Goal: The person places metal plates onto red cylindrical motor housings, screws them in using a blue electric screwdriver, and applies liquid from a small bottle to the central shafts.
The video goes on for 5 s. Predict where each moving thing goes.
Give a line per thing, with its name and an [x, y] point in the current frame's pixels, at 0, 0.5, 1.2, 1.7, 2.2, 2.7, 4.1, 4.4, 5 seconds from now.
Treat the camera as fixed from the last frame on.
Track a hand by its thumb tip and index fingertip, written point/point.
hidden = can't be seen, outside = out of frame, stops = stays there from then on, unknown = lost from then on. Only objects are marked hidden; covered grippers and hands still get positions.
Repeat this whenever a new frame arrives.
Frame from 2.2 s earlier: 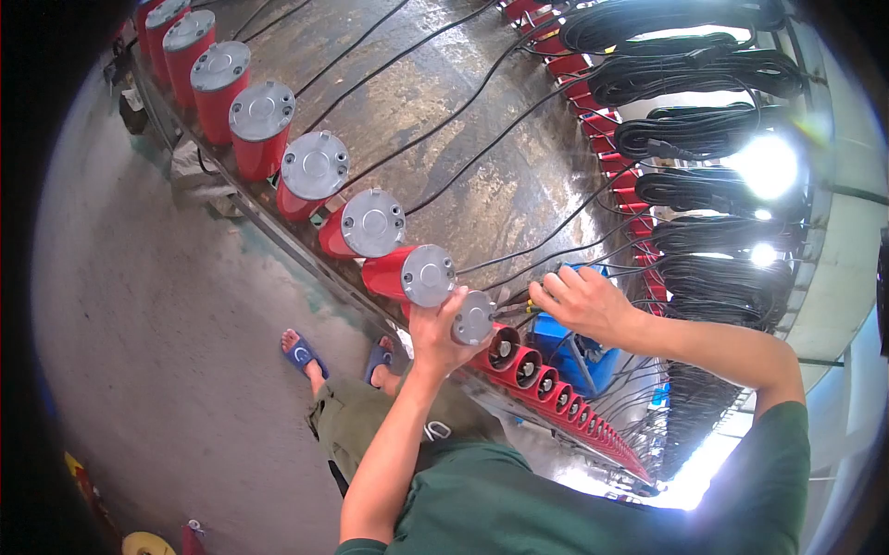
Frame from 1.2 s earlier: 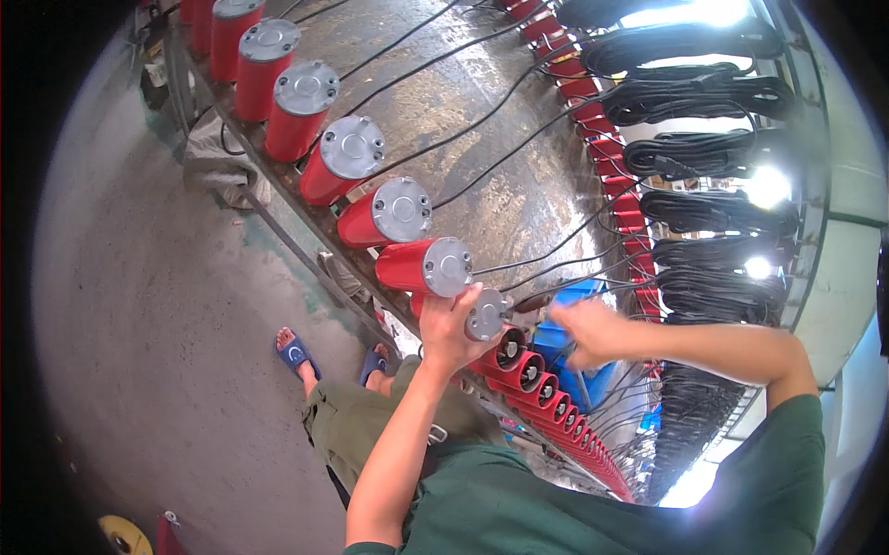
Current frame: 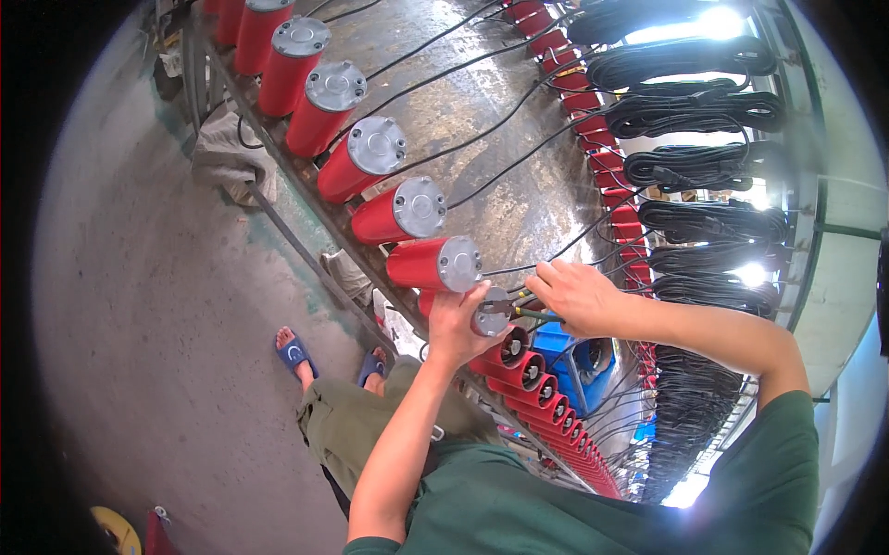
green-handled pliers: [525, 308] [517, 302] [513, 308] [511, 302] [512, 344] [583, 377] hidden hidden hidden
round metal plate: hidden hidden hidden hidden hidden hidden [565, 354] [597, 350] [613, 379]
left hand: [504, 327]/[488, 284] [503, 329]/[489, 284] [503, 329]/[489, 284] [502, 328]/[485, 281] [500, 327]/[480, 283] [481, 320]/[449, 281] [567, 348]/[563, 342] [608, 334]/[601, 325] [622, 376]/[611, 353]
right hand: [563, 308]/[543, 288] [556, 330]/[542, 305] [551, 341]/[546, 316] [538, 359]/[540, 347] [496, 353]/[503, 359] [581, 396]/[571, 385] [590, 345]/[588, 345] [622, 357]/[616, 354] [621, 372]/[620, 365]

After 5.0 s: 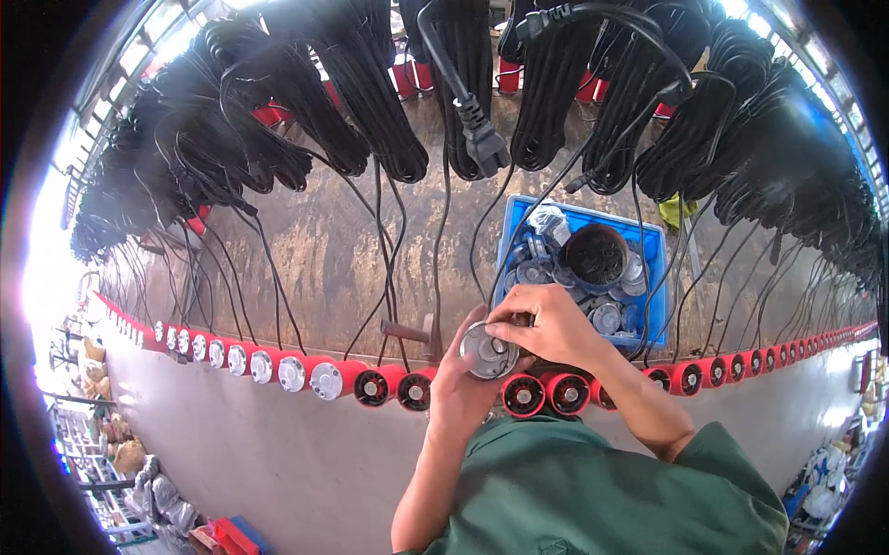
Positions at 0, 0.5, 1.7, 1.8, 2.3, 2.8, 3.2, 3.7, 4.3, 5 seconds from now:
round metal plate: [489, 350] [467, 365] [366, 444] [359, 445] [359, 451] [363, 451] [370, 454] [371, 451] [385, 432] [379, 390]
left hand: [466, 352]/[484, 310] [471, 397]/[456, 327] [359, 451]/[356, 421] [351, 453]/[348, 426] [352, 457]/[346, 434] [356, 457]/[349, 435] [362, 460]/[355, 437] [364, 458]/[356, 433] [379, 438]/[387, 420] [399, 401]/[347, 382]
right hand: [494, 332]/[495, 321] [492, 339]/[498, 335] [395, 388]/[399, 388] [389, 378]/[393, 376] [387, 390]/[385, 385] [389, 392]/[372, 383] [387, 392]/[370, 383] [386, 397]/[365, 382] [403, 438]/[386, 426] [388, 378]/[392, 370]

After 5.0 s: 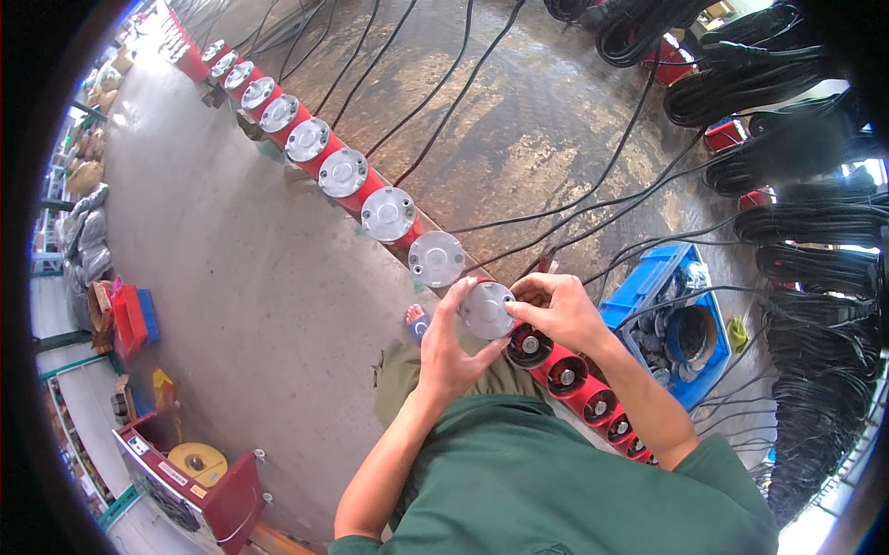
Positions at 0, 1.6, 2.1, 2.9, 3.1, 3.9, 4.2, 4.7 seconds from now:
hammer: [546, 261] [546, 260] [605, 325] [511, 334] [520, 327] [519, 329] [522, 325] [506, 333]
left hand: [501, 338]/[463, 278] [493, 333]/[484, 293] [512, 329]/[471, 271] [513, 323]/[477, 272] stops
right hand: [510, 306]/[510, 297] [548, 259]/[534, 268] [587, 355]/[580, 357] [529, 348]/[539, 337] [533, 344]/[544, 336] [532, 347]/[545, 343] [535, 345]/[547, 340] [528, 355]/[539, 349]

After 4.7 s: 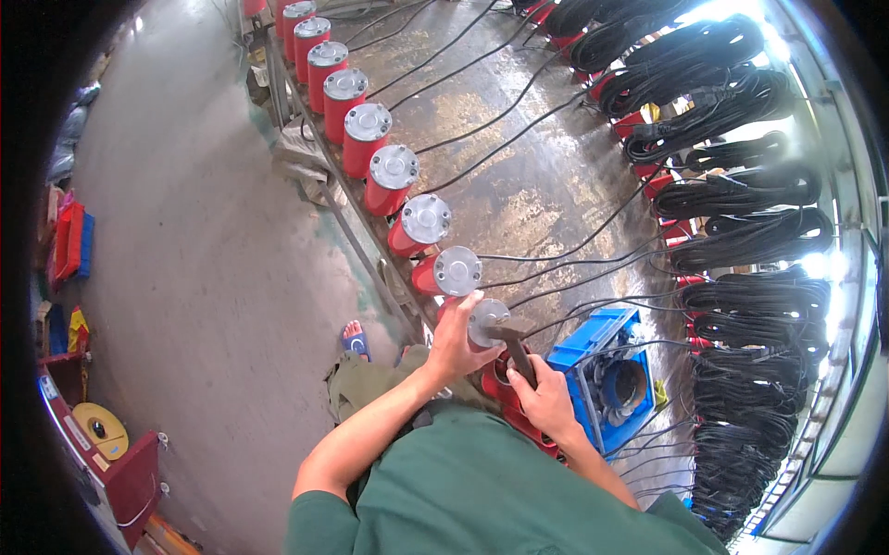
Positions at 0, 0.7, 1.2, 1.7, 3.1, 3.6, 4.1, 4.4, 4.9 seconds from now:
hammer: [514, 344] [525, 338] [552, 334] [576, 344] [528, 342] [524, 351] [544, 356] [603, 379] [593, 366]
round metal plate: [488, 322] [489, 320] [510, 323] [504, 321] [498, 323] [493, 328] [480, 324] [460, 315] [460, 309]
left hand: [498, 345]/[478, 293] [503, 343]/[482, 295] [519, 345]/[490, 298] [515, 340]/[487, 293] [507, 350]/[489, 293] [505, 351]/[488, 296] [492, 344]/[482, 294] [468, 336]/[467, 287] [465, 327]/[468, 282]
right hand: [511, 372]/[518, 369] [516, 369]/[522, 369] [537, 363]/[543, 374] [538, 366]/[540, 373] [518, 362]/[528, 359] [516, 378]/[523, 377] [535, 370]/[530, 370] [586, 397]/[584, 398] [562, 402]/[570, 393]

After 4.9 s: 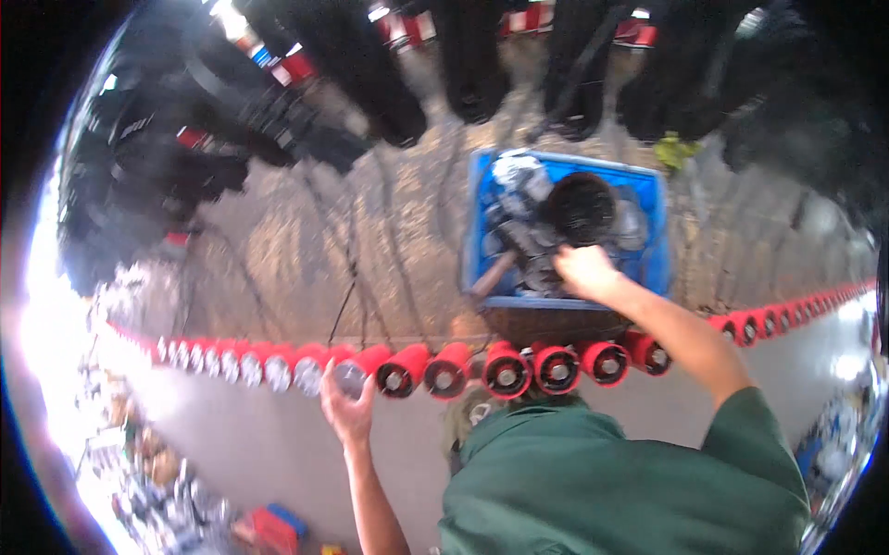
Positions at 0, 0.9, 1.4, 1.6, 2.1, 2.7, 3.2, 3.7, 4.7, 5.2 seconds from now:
green-handled pliers: hidden [561, 288] [392, 336] [384, 335] [414, 354] [377, 346] [370, 355] [380, 373] [336, 401] [531, 313]
round metal plate: [349, 379] [363, 372] [393, 353] [388, 354] [379, 356] [375, 356] [376, 355] [371, 355] [364, 361] [350, 378]
left hand: [370, 379]/[335, 359] [377, 381]/[347, 378] [395, 360]/[373, 350] [394, 359]/[369, 352] [390, 360]/[367, 353] [390, 358]/[369, 351] [395, 353]/[371, 348] [396, 351]/[370, 345] [393, 352]/[372, 345] [365, 363]/[362, 355]
right hand: [567, 285]/[566, 268] [543, 306]/[549, 289] [423, 330]/[380, 323] [391, 314]/[370, 315] [426, 368]/[422, 344] [395, 345]/[357, 332] [374, 351]/[360, 348] [384, 380]/[379, 365] [338, 415]/[354, 415] [537, 350]/[540, 317]

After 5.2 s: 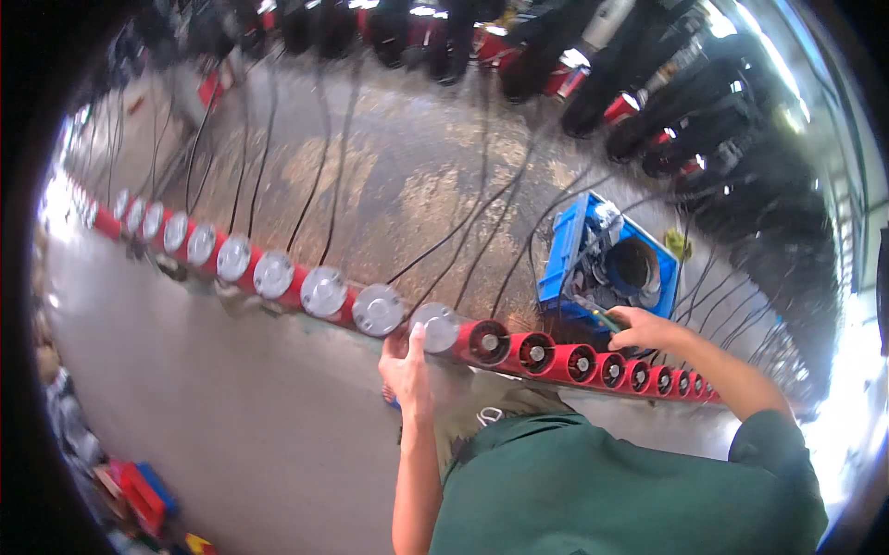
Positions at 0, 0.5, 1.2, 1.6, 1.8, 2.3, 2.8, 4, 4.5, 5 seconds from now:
round metal plate: hidden hidden hidden hidden [591, 300] [642, 310] [642, 309] [424, 390] [405, 394] [416, 409]
left hand: [422, 326]/[407, 318] [560, 296]/[557, 283] [562, 316]/[552, 306] [561, 294]/[556, 294] [581, 309]/[586, 300] [637, 300]/[637, 281] [645, 331]/[639, 274] [401, 405]/[393, 360] [375, 401]/[372, 365] [398, 412]/[388, 380]
right hand: [610, 345]/[601, 325] [614, 338]/[613, 316] [605, 264]/[603, 261] [613, 252]/[609, 255] [628, 286]/[627, 283] [670, 307]/[663, 298] [639, 304]/[644, 297] [634, 269]/[632, 266] [559, 316]/[558, 315] [484, 357]/[477, 334]

